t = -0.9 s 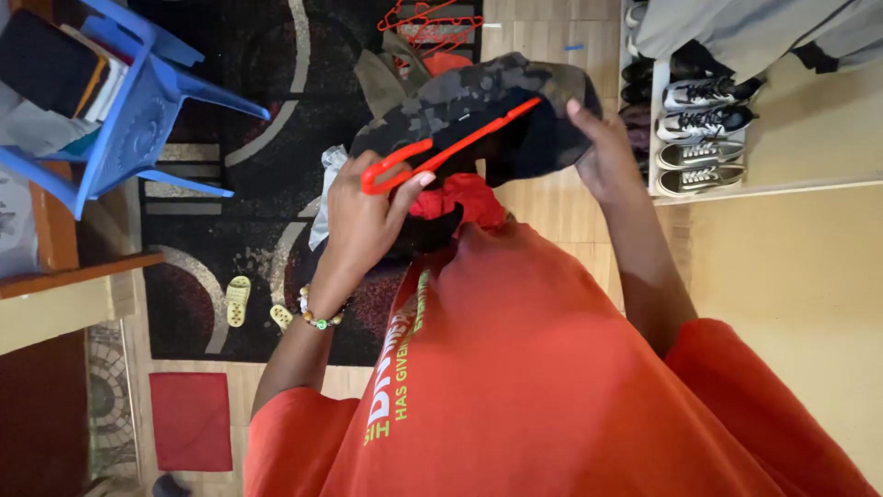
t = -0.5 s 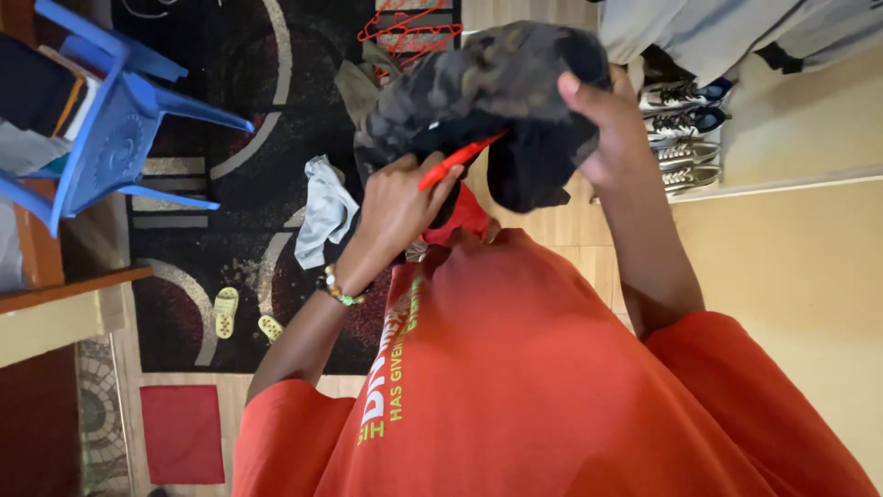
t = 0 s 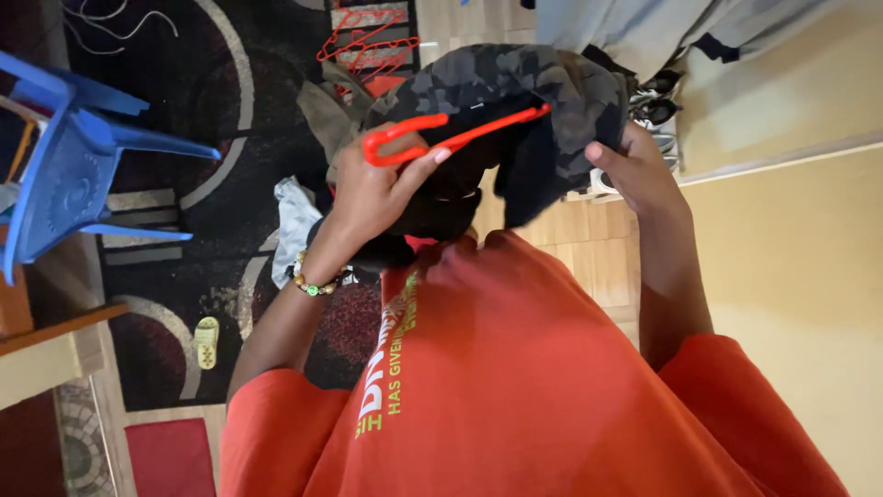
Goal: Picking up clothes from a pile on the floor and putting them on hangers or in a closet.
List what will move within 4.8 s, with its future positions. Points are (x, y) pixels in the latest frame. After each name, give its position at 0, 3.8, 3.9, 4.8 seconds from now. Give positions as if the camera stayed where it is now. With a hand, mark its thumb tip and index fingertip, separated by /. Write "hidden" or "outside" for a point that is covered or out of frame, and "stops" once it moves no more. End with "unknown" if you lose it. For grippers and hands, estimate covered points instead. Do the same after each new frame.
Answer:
black and camouflage jacket: (497, 104) hidden outside (650, 29)

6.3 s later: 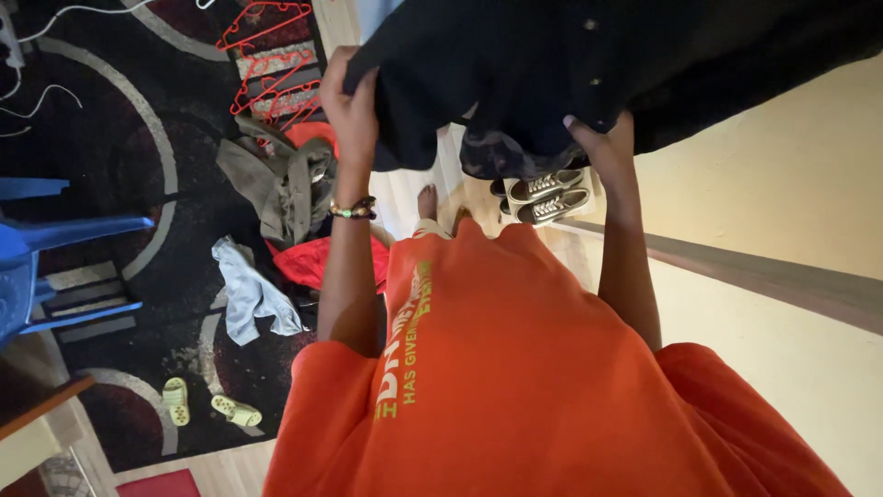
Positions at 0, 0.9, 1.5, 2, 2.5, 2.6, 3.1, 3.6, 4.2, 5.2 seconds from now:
black and camouflage jacket: (566, 69) (579, 33) (565, 36) (565, 10) (570, 1) (571, 5) (574, 24) (569, 22) (536, 25) hidden
left hand: (371, 71)/(370, 63) (491, 108)/(509, 81) (461, 86)/(477, 56) (479, 91)/(490, 46) (479, 74)/(476, 49) (485, 85)/(486, 57) (498, 70)/(484, 51) (493, 94)/(486, 67) (445, 118)/(459, 78) unknown
right hand: (570, 120)/(574, 111) (548, 123)/(559, 111) (543, 129)/(549, 109) (531, 135)/(540, 116) (546, 121)/(553, 113) (547, 117)/(552, 110) (556, 114)/(561, 106) (532, 104)/(557, 68) (578, 125)/(576, 119) unknown

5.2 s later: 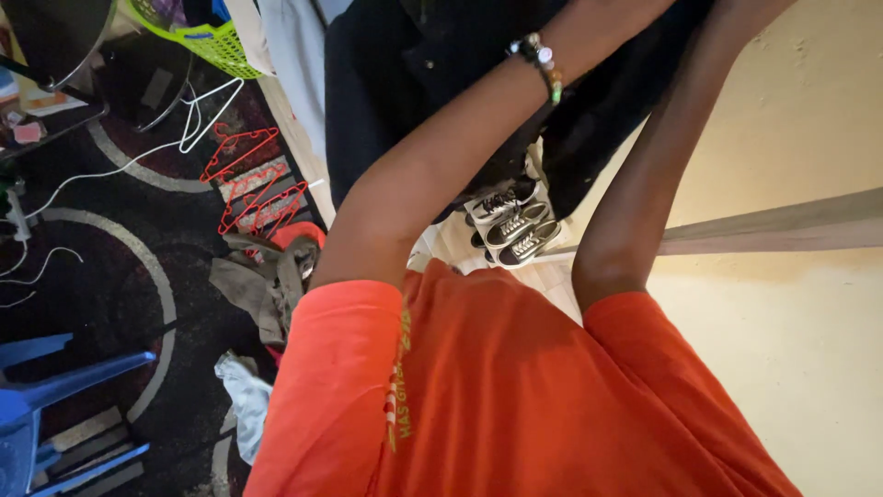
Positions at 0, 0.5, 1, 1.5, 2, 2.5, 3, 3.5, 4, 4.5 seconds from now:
black and camouflage jacket: hidden hidden (466, 41) outside stops
light blue sweatshirt: (297, 69) (297, 69) (297, 69) (297, 69) (264, 49) (211, 92) (266, 95) (188, 141) stops
dark navy sweatshirt: hidden hidden hidden hidden (183, 79) (183, 79) (284, 68) (291, 88) (261, 106) (132, 135)
white sweatshirt: hidden hidden hidden hidden (108, 121) (108, 121) (108, 121) (108, 121) (108, 121) (237, 78)

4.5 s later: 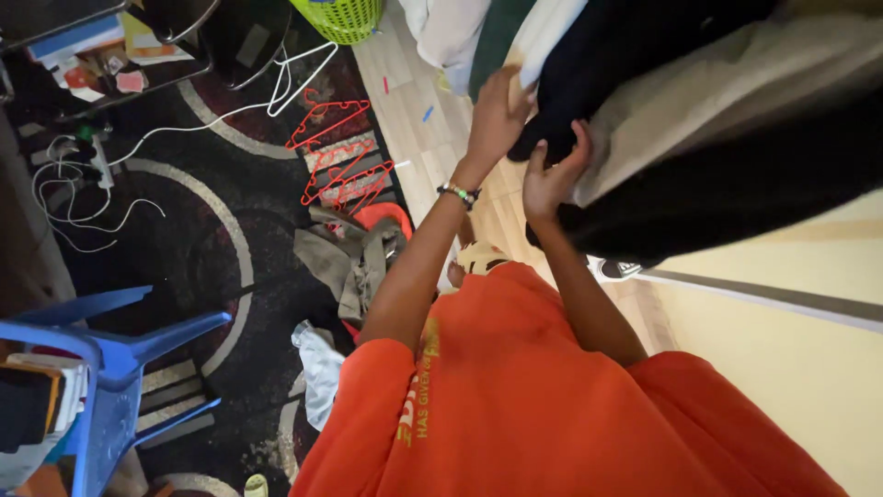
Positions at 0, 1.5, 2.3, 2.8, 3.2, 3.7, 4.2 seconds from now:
red plastic hanger: hidden hidden hidden hidden (396, 203) (396, 203) (408, 218)
white sweatshirt: (548, 34) (619, 72) stops
dark green sweatshirt: (499, 39) (582, 76) (582, 54) stops
left hand: (529, 102)/(517, 65) (496, 173)/(493, 172) (473, 223)/(449, 211) (435, 235)/(414, 220) (418, 226)/(402, 212) (421, 231)/(409, 222) (430, 234)/(423, 228)
right hand: (541, 145)/(574, 131) (496, 163)/(503, 160) (514, 206)/(516, 204) (470, 216)/(474, 215) (428, 210)/(421, 198) (423, 219)/(413, 209) (431, 230)/(427, 223)

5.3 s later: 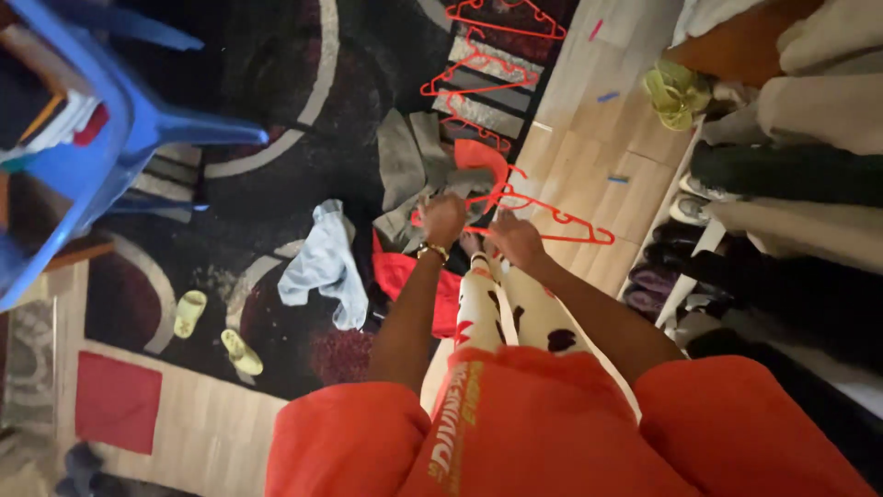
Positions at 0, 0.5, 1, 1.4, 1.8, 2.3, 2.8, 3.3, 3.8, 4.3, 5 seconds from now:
red plastic hanger: (513, 214) (595, 275) (579, 295) (627, 330) (633, 322) (534, 241) (495, 190) (498, 184) (489, 199) (512, 243) (473, 352)
olive green garment: (421, 173) (421, 173) (421, 173) (421, 173) (421, 173) (421, 173) (421, 173) (446, 168) (447, 176) (458, 215) (481, 312)
left hand: (463, 208)/(455, 209) (568, 286)/(554, 277) (578, 308)/(567, 292) (611, 331)/(606, 324) (581, 330)/(574, 327) (488, 298)/(488, 298) (457, 225)/(456, 229) (454, 214)/(441, 208) (458, 222)/(452, 228) (467, 270)/(465, 281) (469, 304)/(463, 299)
right hand: (491, 240)/(497, 234) (553, 287)/(550, 271) (584, 292)/(563, 273) (587, 280)/(586, 255) (620, 247)/(621, 254) (525, 215)/(533, 221) (476, 192)/(493, 192) (479, 180)/(494, 181) (489, 186)/(504, 182) (510, 232)/(499, 225) (486, 355)/(476, 340)

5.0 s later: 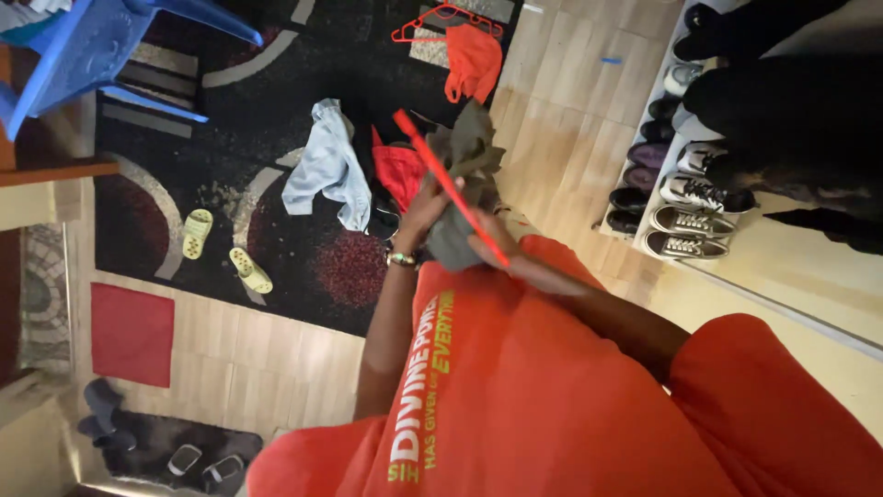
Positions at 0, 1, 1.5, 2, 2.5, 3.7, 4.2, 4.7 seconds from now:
red plastic hanger: (451, 189) (562, 105) (623, 83) (621, 80) (662, 95) (639, 118) (854, 1) (696, 80)
olive green garment: (465, 179) (509, 168) (552, 177) (550, 140) (550, 166) (540, 150) (597, 123) (573, 173)
left hand: (452, 175)/(448, 182) (552, 191)/(548, 154) (580, 229)/(585, 193) (592, 188)/(589, 150) (565, 150)/(566, 164) (563, 184)/(536, 162) (523, 184)/(512, 159) (492, 231)/(493, 209)
right hand: (474, 232)/(462, 214) (567, 132)/(560, 140) (587, 121)/(597, 114) (593, 153)/(612, 128) (628, 136)/(652, 131) (614, 150)/(651, 129) (705, 89)/(726, 79) (712, 118)/(720, 106)

